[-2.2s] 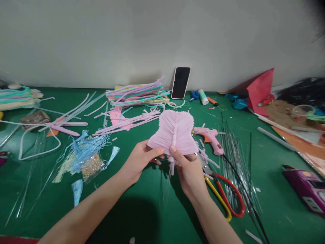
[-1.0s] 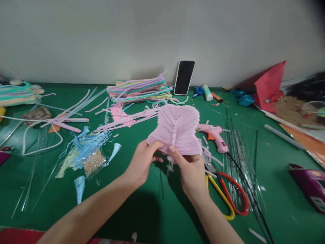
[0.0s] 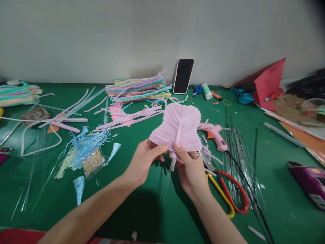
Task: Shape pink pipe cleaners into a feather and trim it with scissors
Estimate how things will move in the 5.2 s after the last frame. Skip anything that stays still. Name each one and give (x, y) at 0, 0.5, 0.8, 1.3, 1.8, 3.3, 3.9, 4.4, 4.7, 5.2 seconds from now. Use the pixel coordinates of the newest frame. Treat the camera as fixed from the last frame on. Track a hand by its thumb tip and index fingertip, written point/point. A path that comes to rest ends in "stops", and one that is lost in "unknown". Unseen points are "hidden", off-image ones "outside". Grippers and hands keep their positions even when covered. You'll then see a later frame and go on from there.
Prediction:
pink pipe cleaner feather: (179, 129) (180, 129) (180, 128) (179, 129) (180, 129) (179, 142) (180, 142) (182, 135) (182, 135) (180, 127)
left hand: (169, 145)/(169, 142) (170, 145)/(170, 143) (174, 148)/(173, 144) (161, 142)/(164, 142) (162, 140)/(165, 137) (168, 148)/(173, 144) (169, 148)/(171, 147) (163, 137)/(167, 141) (166, 143)/(165, 148) (169, 143)/(168, 145)
right hand: (175, 143)/(175, 138) (175, 143)/(175, 137) (174, 144)/(175, 139) (174, 145)/(174, 138) (175, 143)/(176, 136) (170, 146)/(184, 117) (172, 146)/(186, 117) (196, 134)/(201, 123) (193, 133)/(192, 130) (175, 140)/(176, 139)

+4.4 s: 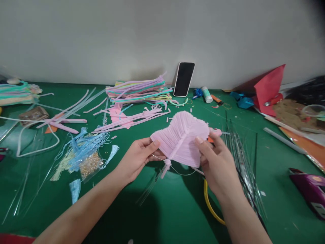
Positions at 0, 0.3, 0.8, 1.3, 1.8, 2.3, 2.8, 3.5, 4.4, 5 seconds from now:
pink pipe cleaner feather: (182, 140) (182, 139) (180, 131) (176, 133) (179, 133) (178, 133) (158, 116) (159, 127) (161, 124) (160, 123)
left hand: (163, 141)/(167, 145) (165, 147)/(164, 152) (168, 147)/(167, 149) (172, 152)/(171, 149) (168, 145)/(169, 150) (164, 142)/(166, 150) (149, 131)/(155, 131) (167, 146)/(167, 151) (168, 148)/(162, 156) (166, 149)/(154, 158)
right hand: (196, 139)/(201, 128) (193, 138)/(192, 135) (175, 145)/(176, 143) (173, 150)/(172, 142) (174, 149)/(176, 139) (173, 149)/(176, 140) (193, 151)/(163, 145) (162, 154)/(161, 156) (165, 153)/(163, 157) (164, 153)/(162, 157)

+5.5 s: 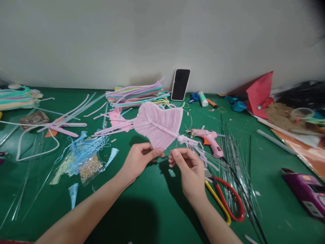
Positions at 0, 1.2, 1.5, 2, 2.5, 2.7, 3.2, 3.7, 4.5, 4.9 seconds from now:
pink pipe cleaner feather: (159, 126) (163, 133) (177, 127) (172, 129) (172, 128) (172, 128) (167, 125) (163, 124) (167, 129) (158, 132)
left hand: (164, 149)/(162, 155) (145, 136)/(139, 147) (155, 142)/(158, 143) (163, 147)/(162, 150) (162, 145)/(163, 149) (164, 146)/(164, 149) (170, 151)/(169, 154) (167, 152)/(165, 152) (144, 132)/(150, 142) (157, 142)/(158, 139)
right hand: (174, 151)/(171, 155) (186, 143)/(178, 142) (187, 141)/(185, 141) (188, 141)/(183, 145) (189, 141)/(184, 142) (188, 141)/(184, 141) (174, 149)/(170, 146) (169, 155)/(168, 151) (178, 151)/(173, 153) (174, 153)/(172, 148)

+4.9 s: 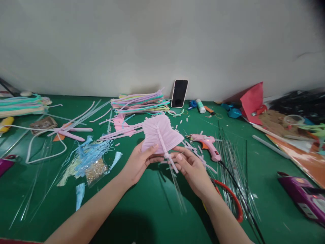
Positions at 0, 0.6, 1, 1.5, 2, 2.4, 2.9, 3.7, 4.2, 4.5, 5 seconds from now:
pink pipe cleaner feather: (160, 136) (160, 137) (158, 141) (157, 140) (157, 141) (157, 140) (166, 140) (165, 132) stops
left hand: (160, 145)/(160, 143) (153, 139)/(155, 132) (156, 148)/(157, 137) (157, 146)/(158, 142) (159, 147)/(160, 145) (159, 149)/(161, 147) (165, 152)/(163, 145) (168, 156)/(150, 131) (167, 155)/(153, 131) (167, 155)/(152, 131) (168, 156)/(155, 134)
right hand: (175, 155)/(173, 151) (173, 163)/(171, 164) (167, 166)/(161, 177) (169, 163)/(168, 164) (172, 161)/(171, 160) (172, 158)/(172, 157) (172, 157)/(172, 157) (174, 160)/(174, 159) stops

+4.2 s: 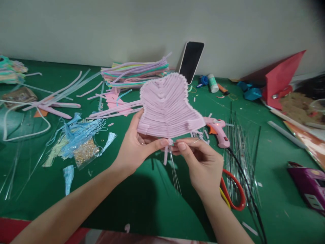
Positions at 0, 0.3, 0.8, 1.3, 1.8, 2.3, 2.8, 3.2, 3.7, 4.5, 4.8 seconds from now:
pink pipe cleaner feather: (168, 109) (168, 108) (169, 110) (168, 109) (169, 111) (168, 107) (164, 105) (171, 110) (170, 109) (173, 112) (182, 112)
left hand: (169, 140)/(151, 109) (169, 140)/(151, 109) (170, 142)/(154, 112) (173, 144)/(156, 113) (173, 143)/(156, 114) (171, 140)/(153, 112) (145, 116)/(150, 105) (144, 116)/(159, 111) (143, 116)/(157, 110) (144, 116)/(164, 117) (159, 128)/(155, 140)
right hand: (179, 144)/(178, 144) (180, 145)/(179, 146) (178, 146)/(177, 147) (178, 144)/(177, 146) (177, 144)/(177, 147) (181, 144)/(182, 147) (176, 142)/(176, 137) (173, 140)/(170, 142) (175, 140)/(169, 142) (171, 141)/(169, 143) (177, 140)/(174, 140)

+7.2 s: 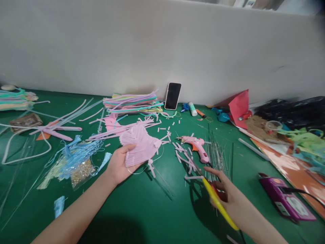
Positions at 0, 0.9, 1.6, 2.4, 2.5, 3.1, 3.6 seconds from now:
scissors with red and yellow handles: (208, 183) (182, 166) (201, 157) (190, 157) (189, 157) (185, 153) (183, 153)
left hand: (138, 146)/(141, 141) (138, 146)/(142, 140) (136, 146)/(141, 138) (141, 151)/(147, 143) (141, 151)/(146, 143) (139, 149)/(144, 140) (139, 148)/(145, 140)
right hand: (206, 190)/(205, 169) (168, 185)/(182, 157) (202, 161)/(199, 148) (190, 160)/(191, 149) (189, 159)/(191, 149) (186, 154)/(187, 148) (180, 154)/(189, 153)

